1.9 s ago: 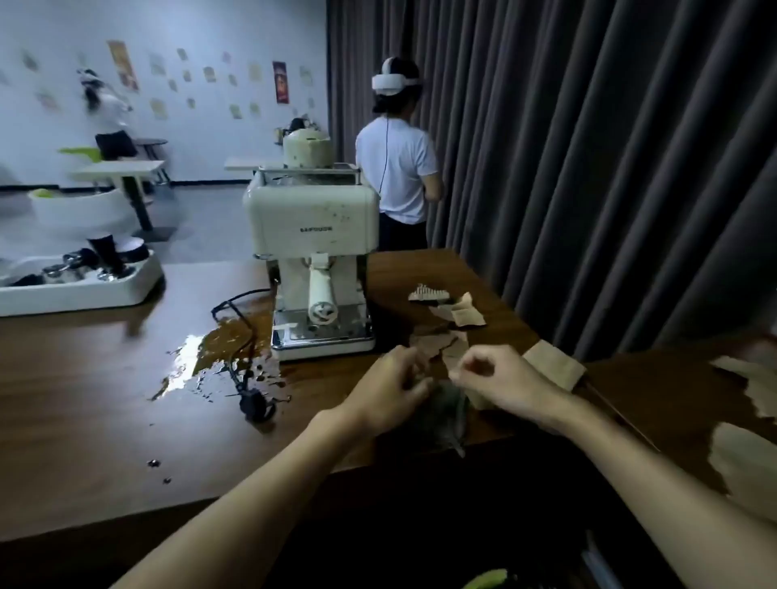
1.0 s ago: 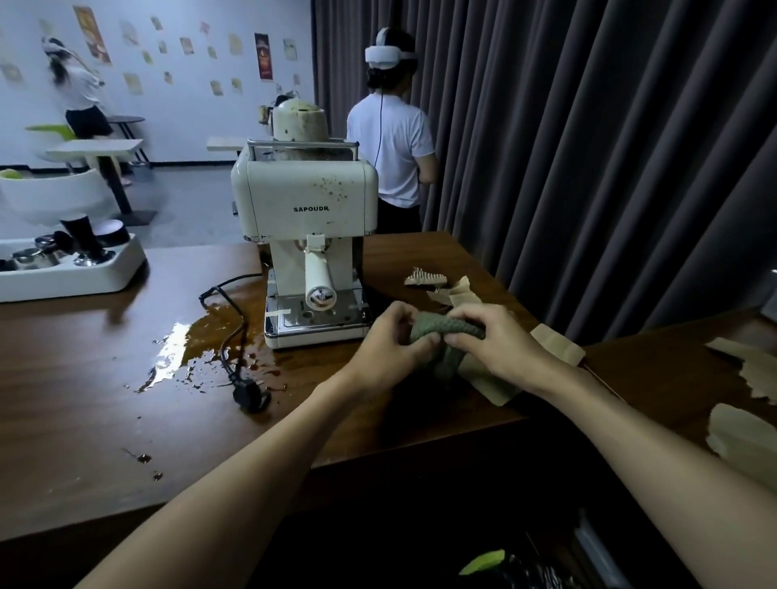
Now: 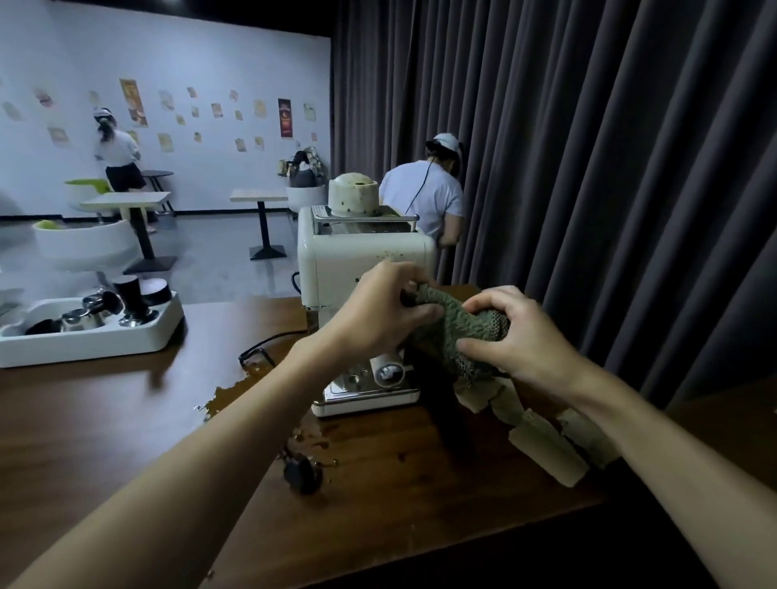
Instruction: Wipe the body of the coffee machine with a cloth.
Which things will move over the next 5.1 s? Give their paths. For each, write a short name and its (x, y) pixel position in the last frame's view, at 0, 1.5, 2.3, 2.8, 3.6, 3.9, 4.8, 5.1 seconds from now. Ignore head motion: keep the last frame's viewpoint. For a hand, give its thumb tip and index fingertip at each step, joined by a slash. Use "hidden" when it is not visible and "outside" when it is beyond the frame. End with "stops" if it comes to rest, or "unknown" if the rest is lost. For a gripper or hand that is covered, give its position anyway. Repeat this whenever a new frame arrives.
green cleaning cloth: (459, 332) (405, 271) (372, 260) (370, 261) (336, 255) (363, 255) (386, 258) (400, 268)
left hand: (441, 311)/(436, 295) (332, 285)/(332, 243) (331, 290)/(332, 242) (323, 287)/(330, 245) (315, 276)/(312, 241) (318, 273)/(315, 227) (308, 267)/(313, 241) (309, 267)/(312, 242)
right hand: (454, 342)/(458, 312) (413, 266)/(400, 245) (392, 264)/(373, 237) (366, 280)/(378, 241) (345, 261)/(340, 243) (364, 259)/(365, 240) (386, 263)/(391, 244) (392, 266)/(400, 251)

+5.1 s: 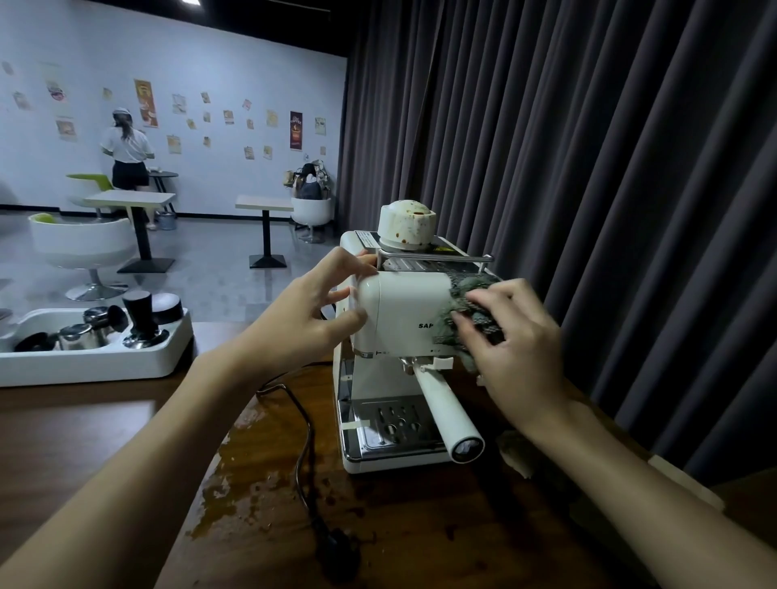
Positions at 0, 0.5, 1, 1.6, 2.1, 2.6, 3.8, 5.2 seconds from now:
green cleaning cloth: (471, 316) (451, 318) (446, 322) (438, 308) (414, 302) (451, 310) (408, 311) (500, 342)
left hand: (373, 310)/(379, 281) (371, 310)/(378, 283) (370, 318)/(374, 285) (369, 318)/(375, 277) (358, 316)/(360, 260) (364, 294)/(367, 258) (358, 273)/(371, 255) (437, 273)/(416, 252)
right hand: (462, 312)/(472, 296) (444, 328)/(454, 311) (434, 330)/(447, 313) (439, 315)/(441, 285) (414, 301)/(421, 276) (448, 320)/(452, 291) (422, 326)/(417, 300) (487, 335)/(492, 319)

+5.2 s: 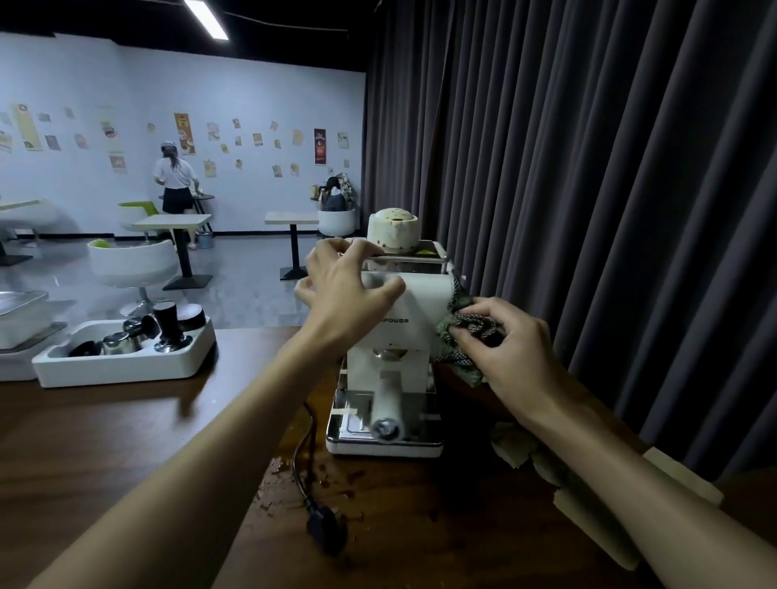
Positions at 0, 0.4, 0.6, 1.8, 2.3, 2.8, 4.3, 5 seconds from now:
green cleaning cloth: (465, 334) (450, 335) (449, 336) (430, 306) (422, 310) (384, 330) (387, 331) (402, 327)
white espresso coffee machine: (388, 341) (384, 347) (390, 346) (422, 353) stops
left hand: (400, 274)/(388, 256) (410, 262)/(399, 250) (422, 268)/(399, 269) (391, 265)/(389, 275) (374, 261)/(383, 254) (364, 257)/(378, 261) (372, 265)/(377, 258) (371, 266)/(378, 261)
right hand: (453, 329)/(456, 313) (437, 332)/(444, 304) (432, 334)/(441, 302) (395, 326)/(446, 283) (423, 338)/(429, 298) (403, 353)/(393, 316) (362, 360)/(397, 310) (380, 357)/(420, 310)

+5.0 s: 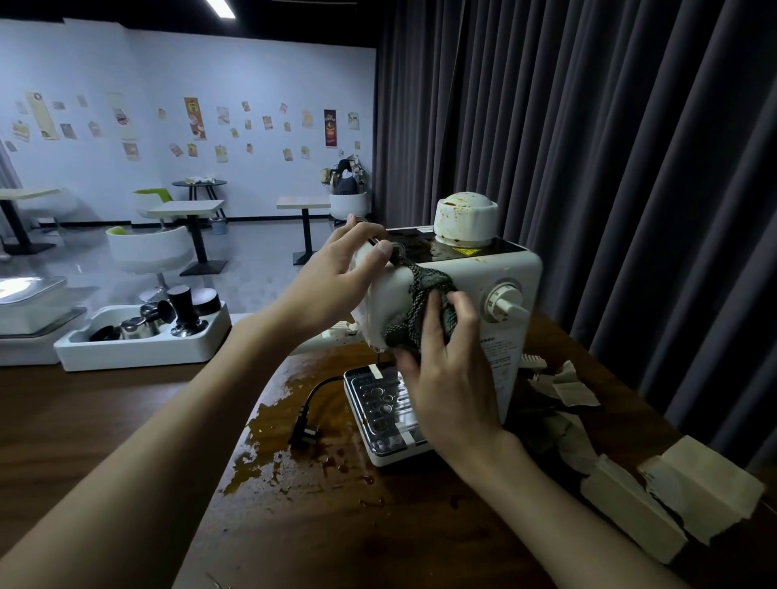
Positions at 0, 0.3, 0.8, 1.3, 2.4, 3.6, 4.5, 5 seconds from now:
green cleaning cloth: (421, 310) (435, 301) (437, 316) (445, 302) (505, 269) (489, 348) (462, 311) (494, 353)
left hand: (389, 245)/(395, 240) (389, 245)/(396, 238) (393, 243)/(397, 241) (423, 263)/(405, 243) (407, 262)/(392, 239) (403, 264)/(384, 237) (405, 262)/(382, 239) (397, 262)/(381, 235)
right hand: (399, 341)/(440, 292) (423, 328)/(443, 285) (435, 321)/(446, 300) (446, 324)/(449, 296) (491, 282)/(505, 241) (486, 351)/(500, 326) (462, 304)/(475, 288) (495, 346)/(502, 330)

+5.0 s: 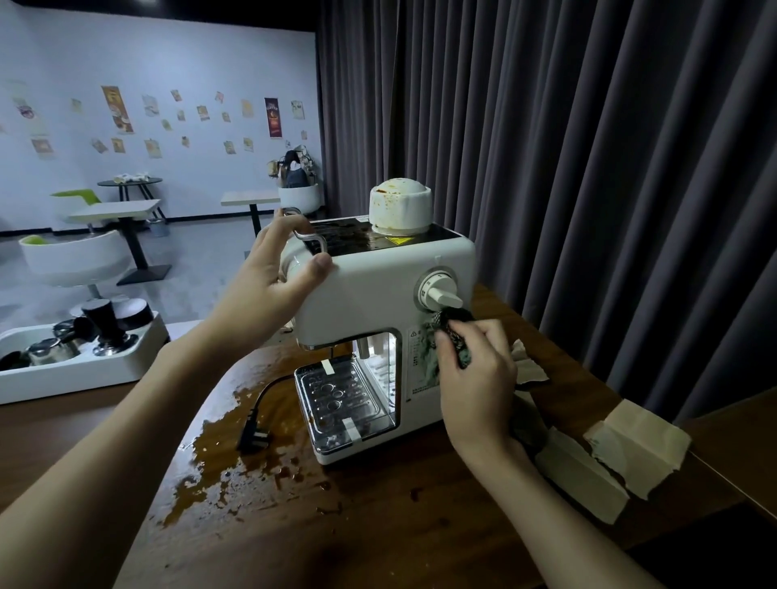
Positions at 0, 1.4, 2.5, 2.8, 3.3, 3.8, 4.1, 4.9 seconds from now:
green cleaning cloth: (441, 341) (444, 361) (442, 402) (427, 420) (407, 435) (333, 469) (374, 444) (402, 429)
left hand: (329, 256)/(315, 228) (363, 299)/(353, 253) (356, 306)/(345, 254) stops
right hand: (441, 334)/(448, 318) (440, 350)/(452, 342) (444, 388)/(451, 384) (427, 403)/(436, 394) (413, 416)/(423, 412) (340, 444)/(356, 420) (379, 422)/(388, 413) (405, 416)/(409, 401)

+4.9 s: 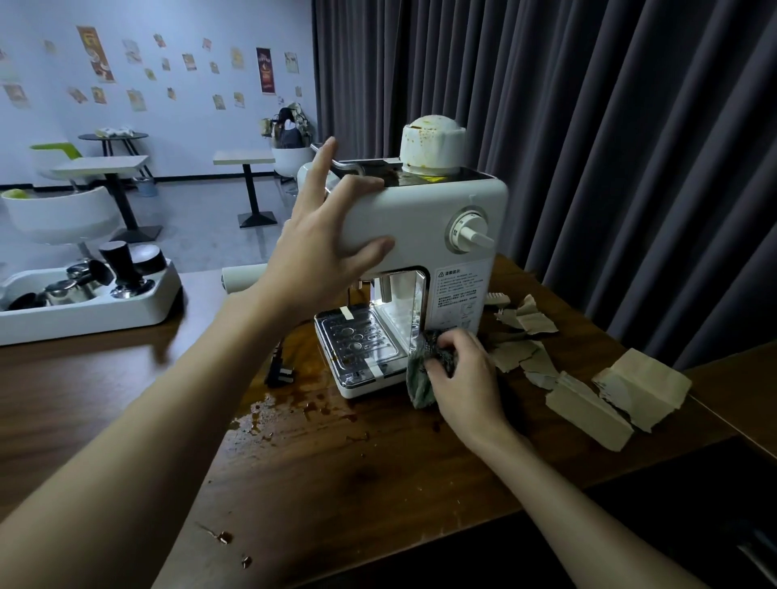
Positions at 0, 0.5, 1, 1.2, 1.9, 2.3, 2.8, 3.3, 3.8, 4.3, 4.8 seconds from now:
green cleaning cloth: (426, 367) (464, 368) (462, 359) (470, 355) (449, 339) (468, 350) (434, 352) (369, 391) (467, 353) (455, 345) (445, 336)
left hand: (393, 245)/(385, 189) (448, 349)/(453, 311) (404, 321)/(414, 323) (446, 332)/(445, 330) (442, 304)/(423, 294) (451, 327)/(454, 316) (418, 307)/(419, 300) (371, 234)/(378, 186) (361, 229)/(375, 196) stops
right hand: (429, 355)/(434, 341) (462, 364)/(459, 322) (493, 338)/(482, 337) (502, 328)/(495, 316) (446, 384)/(457, 310) (457, 345)/(474, 310) (436, 356)/(440, 331) (367, 398)/(373, 374) (463, 354)/(477, 336) (436, 354)/(474, 328) (434, 341)/(449, 321)

